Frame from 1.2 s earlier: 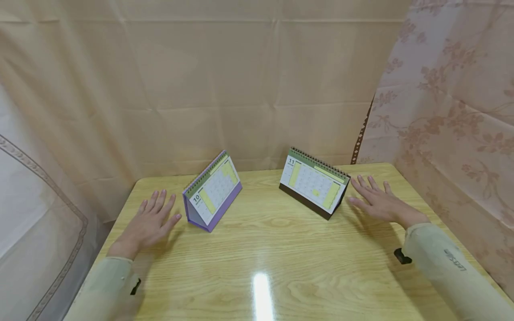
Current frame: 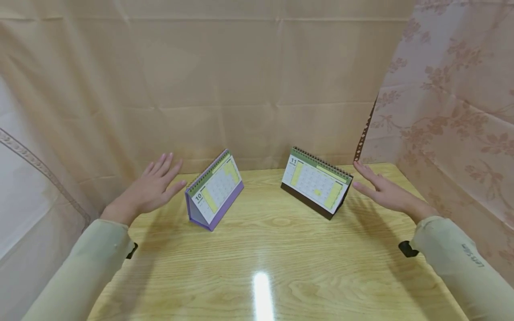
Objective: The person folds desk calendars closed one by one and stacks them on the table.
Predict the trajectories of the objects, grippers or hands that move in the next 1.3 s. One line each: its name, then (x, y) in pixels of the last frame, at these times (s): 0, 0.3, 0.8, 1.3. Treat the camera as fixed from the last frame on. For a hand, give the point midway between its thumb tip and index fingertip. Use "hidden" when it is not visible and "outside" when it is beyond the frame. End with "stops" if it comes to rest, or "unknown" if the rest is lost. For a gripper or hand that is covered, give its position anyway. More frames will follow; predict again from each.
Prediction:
left hand: (184, 172) (195, 166) (224, 155) (248, 148)
right hand: (355, 173) (353, 169) (353, 164) (349, 161)

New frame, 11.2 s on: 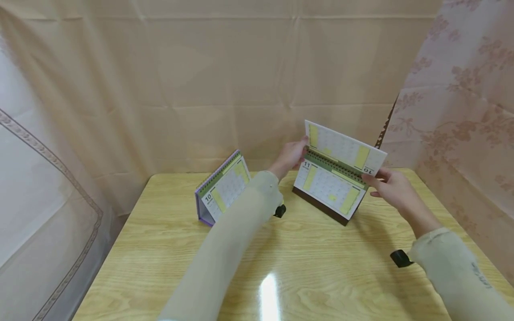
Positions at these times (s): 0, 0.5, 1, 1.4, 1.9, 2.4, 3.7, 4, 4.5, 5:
left hand: (309, 145) (305, 140) (305, 140) (305, 142) (304, 143) (301, 147) (297, 155) (297, 158) (298, 164) (301, 169)
right hand: (362, 173) (367, 181) (369, 182) (377, 177) (375, 179) (374, 181) (370, 188) (370, 191) (367, 194) (365, 199)

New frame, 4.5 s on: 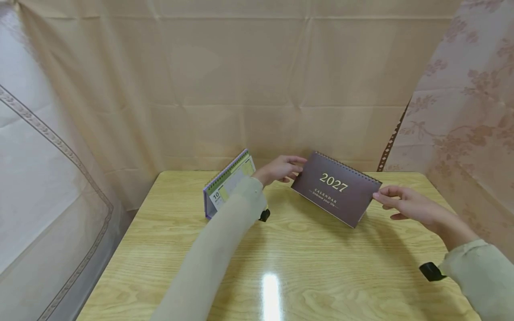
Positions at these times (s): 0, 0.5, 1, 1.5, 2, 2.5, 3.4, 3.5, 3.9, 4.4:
left hand: (306, 165) (308, 170) (311, 171) (311, 171) (312, 172) (310, 174) (310, 175) (310, 176) (308, 177) (306, 185)
right hand: (375, 197) (372, 202) (370, 207) (372, 207) (369, 209) (366, 212) (368, 209) (368, 210) (368, 208) (364, 205)

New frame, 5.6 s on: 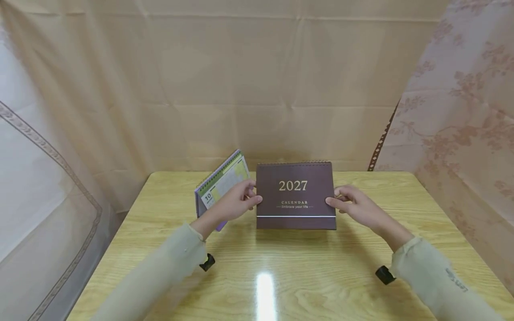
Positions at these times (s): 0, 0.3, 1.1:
brown desk calendar: (296, 195) (287, 201) (279, 205)
left hand: (261, 191) (252, 193) (246, 195)
right hand: (332, 202) (324, 206) (315, 212)

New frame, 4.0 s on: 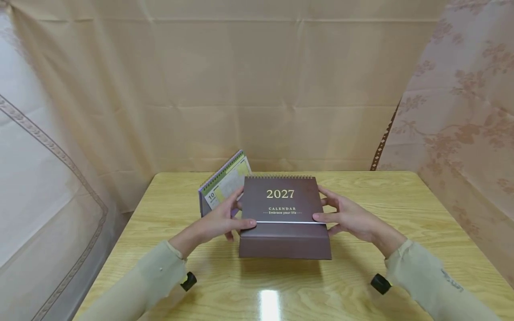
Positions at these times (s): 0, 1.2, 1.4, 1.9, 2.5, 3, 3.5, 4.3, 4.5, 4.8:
brown desk calendar: (283, 215) (284, 220) (283, 221) (284, 226) (283, 231) (285, 234) stops
left hand: (249, 202) (252, 207) (251, 207) (252, 214) (257, 217) (260, 221) (262, 226) stops
right hand: (314, 199) (315, 204) (314, 204) (313, 209) (312, 215) (313, 221) (313, 222) (313, 225) stops

